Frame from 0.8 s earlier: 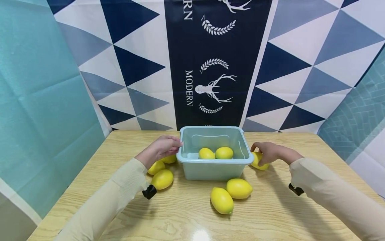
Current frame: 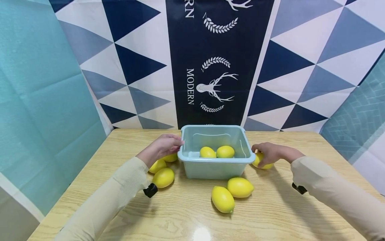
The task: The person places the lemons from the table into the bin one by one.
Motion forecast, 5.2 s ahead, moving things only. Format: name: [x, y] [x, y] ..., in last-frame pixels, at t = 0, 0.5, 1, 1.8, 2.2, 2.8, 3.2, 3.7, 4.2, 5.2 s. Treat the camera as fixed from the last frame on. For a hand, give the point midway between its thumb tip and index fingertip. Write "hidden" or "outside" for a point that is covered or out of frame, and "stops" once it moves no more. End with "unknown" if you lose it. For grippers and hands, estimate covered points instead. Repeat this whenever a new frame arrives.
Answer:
yellow lemon: [263, 160] [268, 160] [272, 155] [269, 141] [265, 137] [251, 132] [240, 130] [227, 132] [213, 136] [195, 156]
right hand: [262, 161] [268, 162] [272, 157] [268, 145] [263, 139] [249, 135] [239, 133] [227, 135] [212, 139] [201, 142]

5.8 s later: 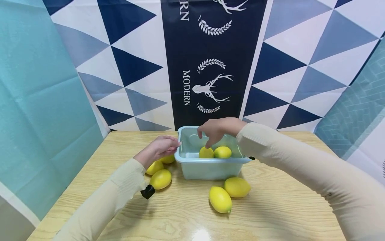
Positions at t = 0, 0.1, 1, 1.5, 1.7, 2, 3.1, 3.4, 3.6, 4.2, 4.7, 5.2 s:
yellow lemon: [237, 187] [237, 187] [237, 187] [237, 187] [237, 187] [237, 187] [236, 186] [236, 186] [236, 185] [240, 191] [246, 195] [250, 195]
right hand: [209, 144] [213, 144] [231, 141] [236, 146] [236, 150] [237, 158] [238, 189] [238, 189] [237, 189] [240, 194] [249, 199] [255, 199]

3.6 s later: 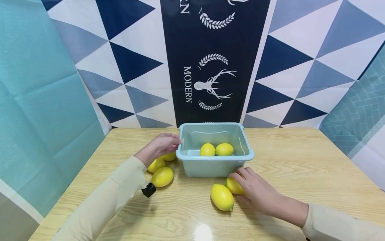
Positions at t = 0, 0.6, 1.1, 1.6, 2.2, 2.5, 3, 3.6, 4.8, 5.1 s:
yellow lemon: [239, 184] [243, 190] [250, 195] [254, 195] [253, 189] [252, 180] [246, 165] [236, 145] [207, 133] [201, 137]
right hand: [240, 189] [244, 193] [253, 199] [259, 199] [258, 196] [257, 188] [252, 173] [238, 151] [206, 137] [200, 139]

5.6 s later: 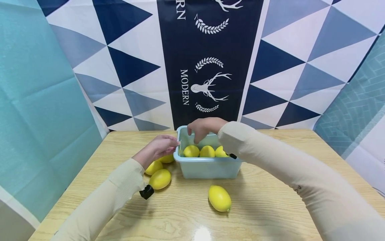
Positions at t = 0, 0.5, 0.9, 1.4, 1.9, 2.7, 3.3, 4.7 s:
yellow lemon: [220, 199] [220, 199] [220, 199] [220, 199] [220, 199] [219, 197] [219, 196] [224, 191]
right hand: [198, 139] [203, 144] [208, 147] [216, 155] [219, 177] [220, 196] [219, 200] [227, 197]

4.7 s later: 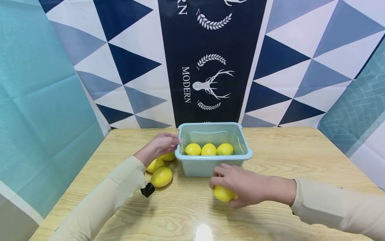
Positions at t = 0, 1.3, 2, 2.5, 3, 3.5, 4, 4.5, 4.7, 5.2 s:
yellow lemon: [226, 191] [219, 138] [212, 132] [205, 142] hidden hidden hidden hidden hidden hidden
left hand: [187, 140] [187, 140] [187, 140] [187, 140] [187, 141] [187, 141] [186, 140] [182, 138] [177, 142] [171, 161]
right hand: [229, 197] [221, 143] [212, 136] [204, 144] [221, 140] [241, 135] [250, 132] [248, 138] stops

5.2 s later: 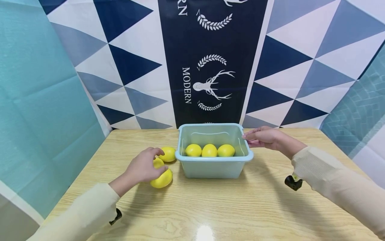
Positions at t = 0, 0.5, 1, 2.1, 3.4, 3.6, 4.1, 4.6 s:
yellow lemon: [161, 178] [161, 178] [162, 178] [165, 180] [165, 185] [165, 184] [165, 179] [170, 162]
left hand: [171, 161] [174, 172] [175, 174] [175, 181] [174, 187] [174, 186] [173, 182] [180, 166]

